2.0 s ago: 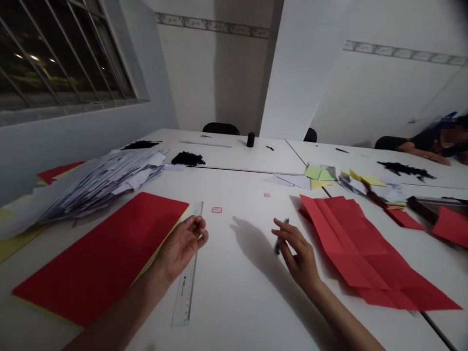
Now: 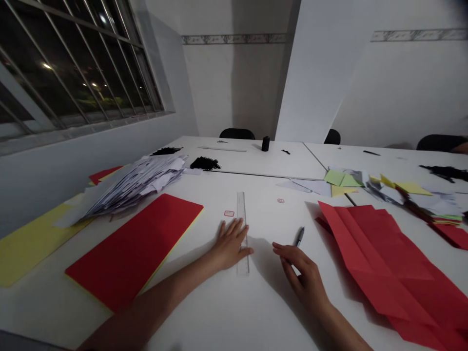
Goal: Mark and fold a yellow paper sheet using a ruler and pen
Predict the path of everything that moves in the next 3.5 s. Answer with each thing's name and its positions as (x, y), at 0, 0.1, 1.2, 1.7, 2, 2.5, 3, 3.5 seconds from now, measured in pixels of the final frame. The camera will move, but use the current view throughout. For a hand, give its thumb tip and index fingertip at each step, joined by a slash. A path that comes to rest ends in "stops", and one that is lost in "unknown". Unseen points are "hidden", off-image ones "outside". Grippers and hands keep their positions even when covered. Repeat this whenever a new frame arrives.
stack of red and yellow paper: (141, 244) (141, 244) (147, 245) (147, 246) (147, 247) (134, 247) (121, 253) (122, 254)
left hand: (252, 250)/(248, 227) (251, 233)/(249, 215) (184, 226)/(180, 220) (185, 227)/(178, 225) (184, 227)/(179, 223) (176, 224)/(166, 230) (177, 227)/(166, 233) (178, 227)/(170, 232)
right hand: (285, 261)/(274, 251) (286, 258)/(276, 250) (288, 262)/(275, 253) (286, 264)/(274, 254) (285, 263)/(273, 255) (218, 271)/(212, 268) (163, 242)/(163, 248) (163, 248)/(160, 251)

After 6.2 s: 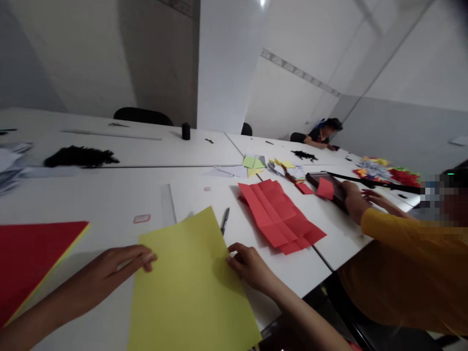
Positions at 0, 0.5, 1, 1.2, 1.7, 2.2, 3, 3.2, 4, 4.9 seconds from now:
clear plastic ruler: (175, 203) (175, 203) (175, 203) (175, 203) (168, 215) (193, 200) (194, 224) (193, 227) (201, 227) (188, 250)
black pen: (224, 221) (224, 221) (229, 219) (225, 218) (172, 218) (198, 201) (202, 218) (205, 221) (213, 234) (210, 252)
yellow paper sheet: (190, 288) (185, 317) (184, 326) stops
left hand: (146, 259)/(154, 263) (168, 296)/(181, 274) (163, 306)/(176, 281) (162, 309)/(175, 283) (162, 312)/(175, 284) (162, 311)/(174, 286) (167, 314)/(179, 289) (166, 315)/(180, 289) (168, 313)/(181, 288) (167, 303)/(167, 267)
right hand: (228, 261)/(224, 260) (228, 257)/(228, 263) (229, 221)/(226, 217) (228, 217)/(224, 213) (168, 223)/(169, 213) (201, 203)/(197, 198) (206, 218)/(199, 214) (211, 225)/(202, 220) (219, 232)/(209, 232) (213, 250)/(204, 254)

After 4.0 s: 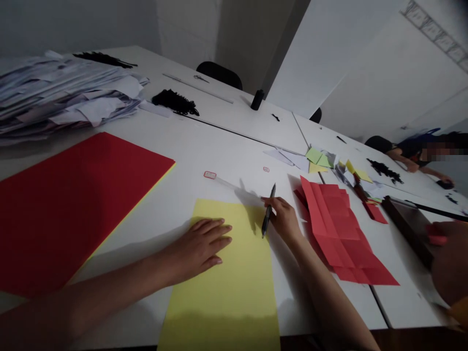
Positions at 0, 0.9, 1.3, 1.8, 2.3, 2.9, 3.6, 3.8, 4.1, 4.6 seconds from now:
clear plastic ruler: (256, 198) (243, 214) stops
black pen: (268, 211) (263, 225) (263, 224) (263, 224) (263, 223) (265, 220) (275, 211) stops
left hand: (221, 258)/(233, 243) (221, 249)/(225, 220) (221, 247)/(222, 216) (220, 247)/(222, 215) stops
right hand: (272, 211)/(263, 207) (264, 225)/(256, 224) (266, 225)/(257, 223) (267, 224)/(258, 223) (265, 223)/(257, 221) (265, 221)/(259, 218) (271, 216)/(271, 208) stops

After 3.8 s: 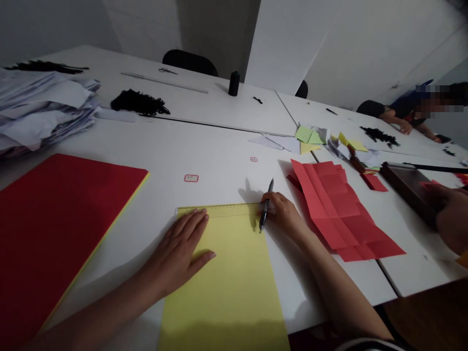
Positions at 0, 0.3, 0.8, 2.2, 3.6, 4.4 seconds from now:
black pen: (266, 206) (266, 207) (266, 209) (264, 209) (233, 187) (232, 187)
right hand: (264, 211)/(261, 203) (262, 213)/(261, 205) (262, 213)/(261, 206) (263, 213)/(260, 205) (211, 197)/(220, 199) (212, 198)/(222, 200)

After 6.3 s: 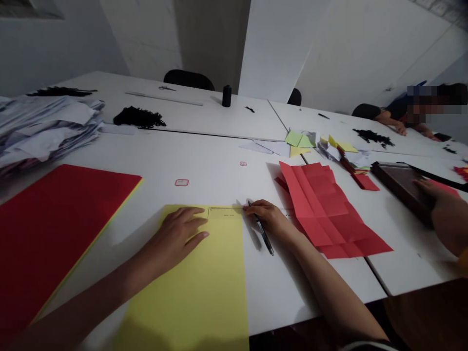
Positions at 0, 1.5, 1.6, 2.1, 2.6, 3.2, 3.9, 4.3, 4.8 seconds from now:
left hand: (207, 234)/(210, 224) (227, 235)/(228, 218) stops

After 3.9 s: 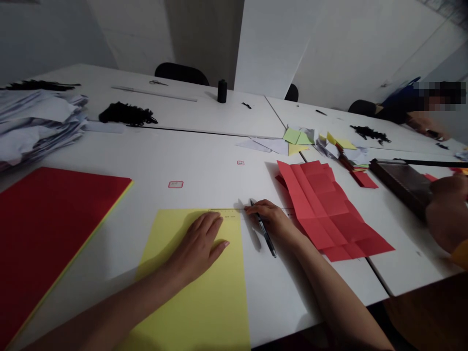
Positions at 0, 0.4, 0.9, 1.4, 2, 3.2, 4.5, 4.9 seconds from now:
black pen: (264, 230) (264, 230) (264, 228) (264, 229) (259, 185) (229, 192) (263, 227) (266, 227)
left hand: (225, 240)/(226, 221) (225, 241)/(227, 222) (225, 240)/(227, 221) (226, 240)/(226, 221) (225, 241)/(227, 222) (227, 241)/(226, 223) (225, 243)/(225, 226) (224, 246)/(230, 233)
right hand: (256, 218)/(245, 213) (256, 219)/(245, 213) (256, 218)/(245, 213) (254, 218)/(246, 214) (235, 190)/(234, 191) (213, 203)/(221, 204) (254, 219)/(245, 215) (263, 215)/(249, 212)

